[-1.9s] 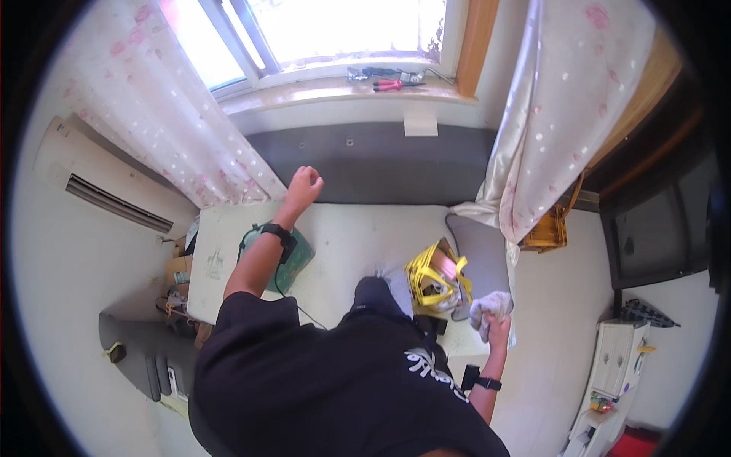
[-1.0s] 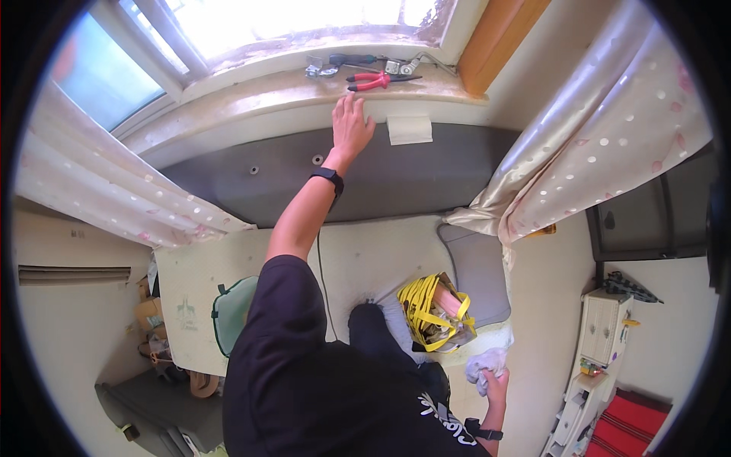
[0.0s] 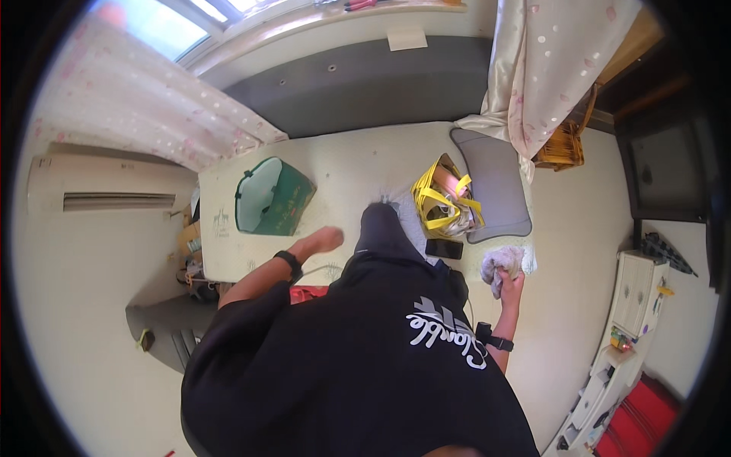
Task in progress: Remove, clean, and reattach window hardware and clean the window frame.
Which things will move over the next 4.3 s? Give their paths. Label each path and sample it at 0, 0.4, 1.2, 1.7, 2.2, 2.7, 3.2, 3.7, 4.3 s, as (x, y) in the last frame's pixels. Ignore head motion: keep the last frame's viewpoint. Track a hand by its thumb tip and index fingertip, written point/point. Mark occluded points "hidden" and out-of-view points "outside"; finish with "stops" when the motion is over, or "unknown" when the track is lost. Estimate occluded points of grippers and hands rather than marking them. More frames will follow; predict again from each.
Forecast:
white cleaning cloth: (501, 264) (516, 268) (513, 256) (501, 247) (492, 243) (494, 242) (495, 243) (493, 235) (488, 233)
left hand: (340, 238)/(340, 238) (296, 348)/(290, 348) (297, 157)/(303, 161) (303, 304)/(295, 294) (301, 365)/(294, 363) (302, 381)/(297, 381) (275, 331)/(245, 314) (299, 126)/(297, 123) (379, 9)/outside
right hand: (500, 268)/(505, 259) (514, 271)/(517, 261) (510, 259)/(516, 249) (497, 248)/(503, 240) (488, 246)/(493, 236) (491, 246)/(492, 234) (493, 247)/(494, 237) (489, 241)/(492, 230) (483, 234)/(493, 226)

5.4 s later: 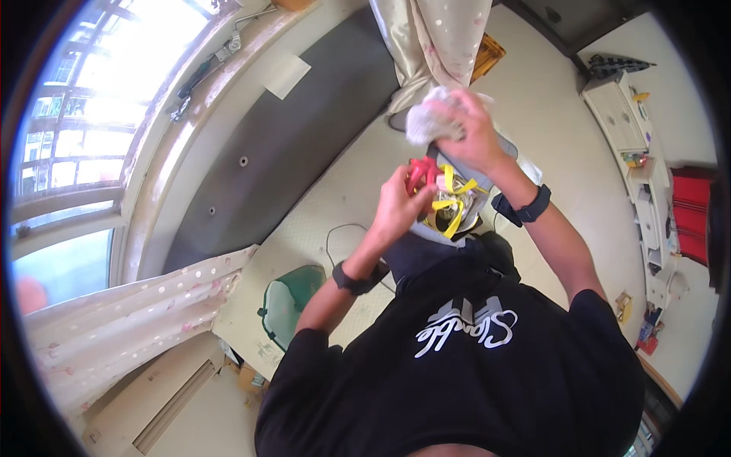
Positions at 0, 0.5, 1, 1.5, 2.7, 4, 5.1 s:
white cleaning cloth: (434, 119) (424, 163) (417, 169) (411, 173) (420, 149) (417, 177) (421, 173)
red-handled pliers: (421, 174) (406, 126) (382, 140) (380, 135) (396, 126) (264, 118) (257, 124)
left hand: (433, 185)/(422, 173) (409, 154)/(414, 141) (364, 146)/(386, 128) (373, 137)/(375, 131) (391, 150)/(405, 138) (261, 123)/(257, 119) (189, 81)/(187, 78)
right hand: (437, 135)/(428, 102) (431, 182)/(424, 152) (430, 182)/(417, 155) (419, 188)/(405, 161) (426, 172)/(422, 142) (432, 186)/(414, 170) (436, 183)/(420, 166)

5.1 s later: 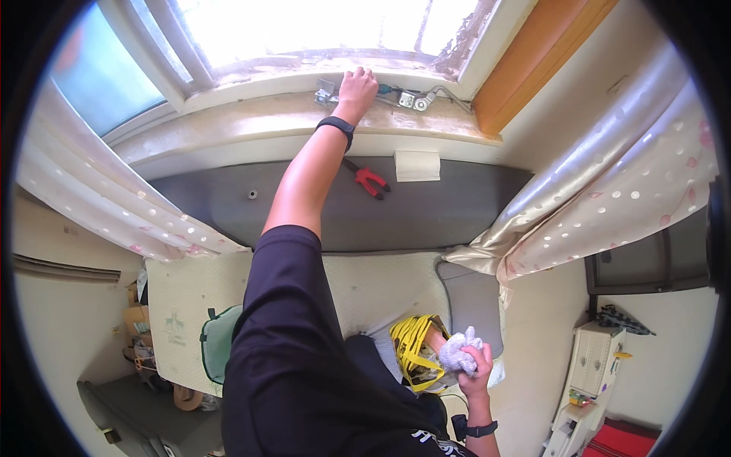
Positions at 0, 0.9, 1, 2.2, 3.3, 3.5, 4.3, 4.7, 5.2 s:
white cleaning cloth: (459, 352) (486, 342) (492, 344) (528, 360) (481, 381) (484, 370) (494, 350) (472, 352) (467, 340)
green and black screwdriver: (383, 88) (424, 190) (437, 219) (473, 378) (474, 333) (474, 324) (402, 266) (297, 180) (303, 188)
left hand: (367, 85)/(368, 79) (408, 193)/(406, 198) (416, 226)/(418, 232) (459, 391)/(461, 381) (471, 334)/(493, 341) (477, 330)/(482, 333) (408, 253)/(413, 260) (309, 193)/(299, 184) (334, 150)/(320, 132)
right hand: (462, 366)/(464, 349) (472, 365)/(487, 348) (479, 361)/(496, 343) (534, 362)/(536, 345) (467, 391)/(480, 379) (471, 383)/(485, 370) (493, 365)/(498, 347) (475, 368)/(474, 349) (471, 356)/(468, 337)

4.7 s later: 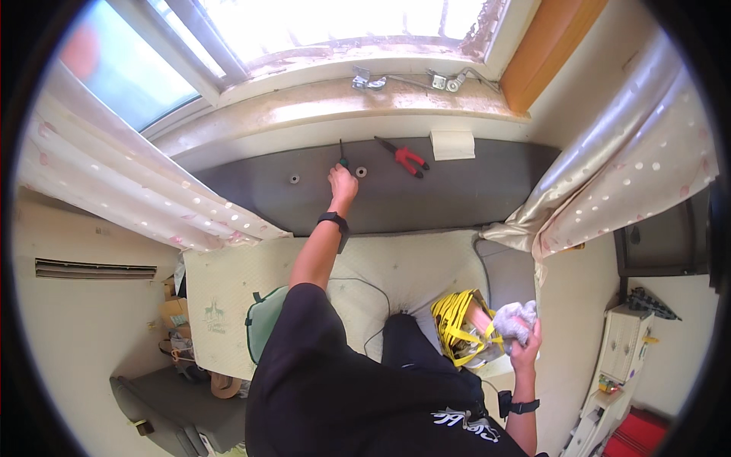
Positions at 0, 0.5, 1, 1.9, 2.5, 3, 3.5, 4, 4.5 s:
white cleaning cloth: (515, 322) (511, 310) (519, 315) (519, 315) (518, 301) (517, 324) (532, 329) (513, 329) (501, 338)
metal hinge with bent rod: (369, 81) (369, 81) (369, 81) (386, 86) (471, 286) (476, 301) (486, 315) (506, 325) (490, 325)
left hand: (356, 175)/(346, 167) (380, 132)/(366, 116) (415, 86)/(415, 84) (380, 85)/(380, 85) (474, 247)/(483, 254) (475, 268)/(482, 278) (485, 283)/(491, 288) (509, 320)/(508, 319) (496, 299)/(497, 313)
right hand: (518, 338)/(517, 319) (514, 326)/(512, 307) (520, 330)/(521, 312) (521, 331)/(522, 312) (510, 318)/(517, 296) (508, 337)/(522, 321) (523, 342)/(534, 325) (511, 344)/(516, 331) (507, 349)/(510, 331)

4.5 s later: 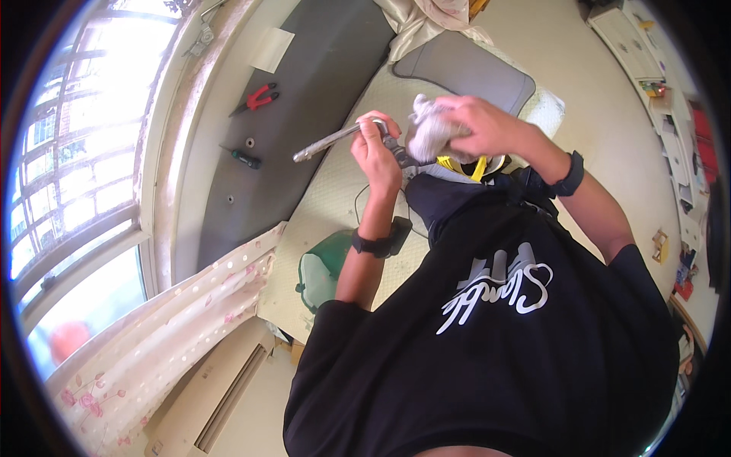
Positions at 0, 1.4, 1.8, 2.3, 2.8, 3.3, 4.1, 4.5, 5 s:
white cleaning cloth: (432, 130) (467, 84) (458, 88) (441, 88) (437, 67) (441, 62) (454, 74) (447, 101) (427, 86)
metal hinge with bent rod: (386, 137) (433, 81) (422, 100) (421, 115) (403, 97) (416, 90) (456, 68) (439, 104) (404, 100)
left hand: (363, 112)/(391, 117) (385, 130)/(399, 118) (377, 111)/(398, 122) (403, 123)/(405, 145) (376, 117)/(392, 141) (394, 105)/(403, 132) (328, 100)/(403, 85) (386, 78)/(403, 69) (378, 66)/(370, 72)
right hand: (453, 134)/(433, 115) (467, 71)/(457, 46) (455, 75)/(445, 54) (446, 120)/(450, 95) (438, 76)/(430, 57) (434, 83)/(425, 65) (472, 41)/(446, 45) (439, 68)/(423, 75) (416, 56)/(402, 59)

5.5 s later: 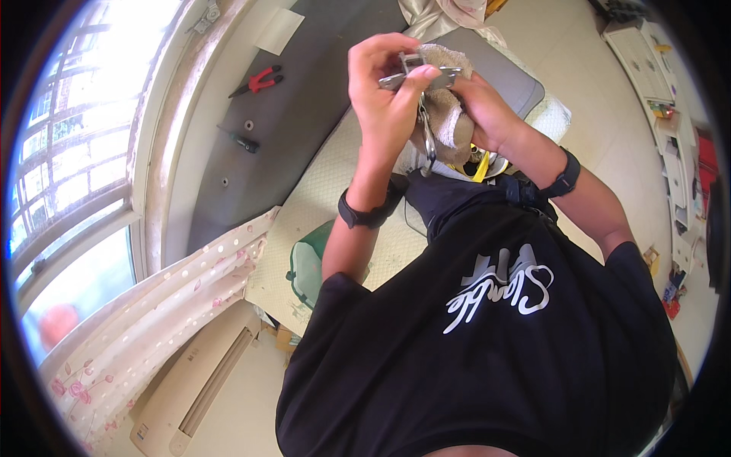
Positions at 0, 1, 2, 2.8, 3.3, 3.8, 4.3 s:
white cleaning cloth: (445, 110) (420, 101) (404, 144) (440, 153) (452, 137) (459, 138) (413, 119)
metal hinge with bent rod: (421, 94) (354, 91) (333, 105) (370, 95) (378, 90) (319, 84) (316, 95)
left hand: (424, 64)/(408, 50) (348, 63)/(321, 68) (281, 81)/(277, 89) (295, 91)/(348, 58) (368, 91)/(381, 89) (300, 93)/(312, 91) (311, 97)/(321, 93)
right hand: (438, 71)/(419, 65) (417, 136)/(417, 95) (410, 172)/(398, 135) (451, 143)/(433, 112) (460, 95)/(447, 83) (463, 134)/(446, 112) (420, 125)/(414, 93)

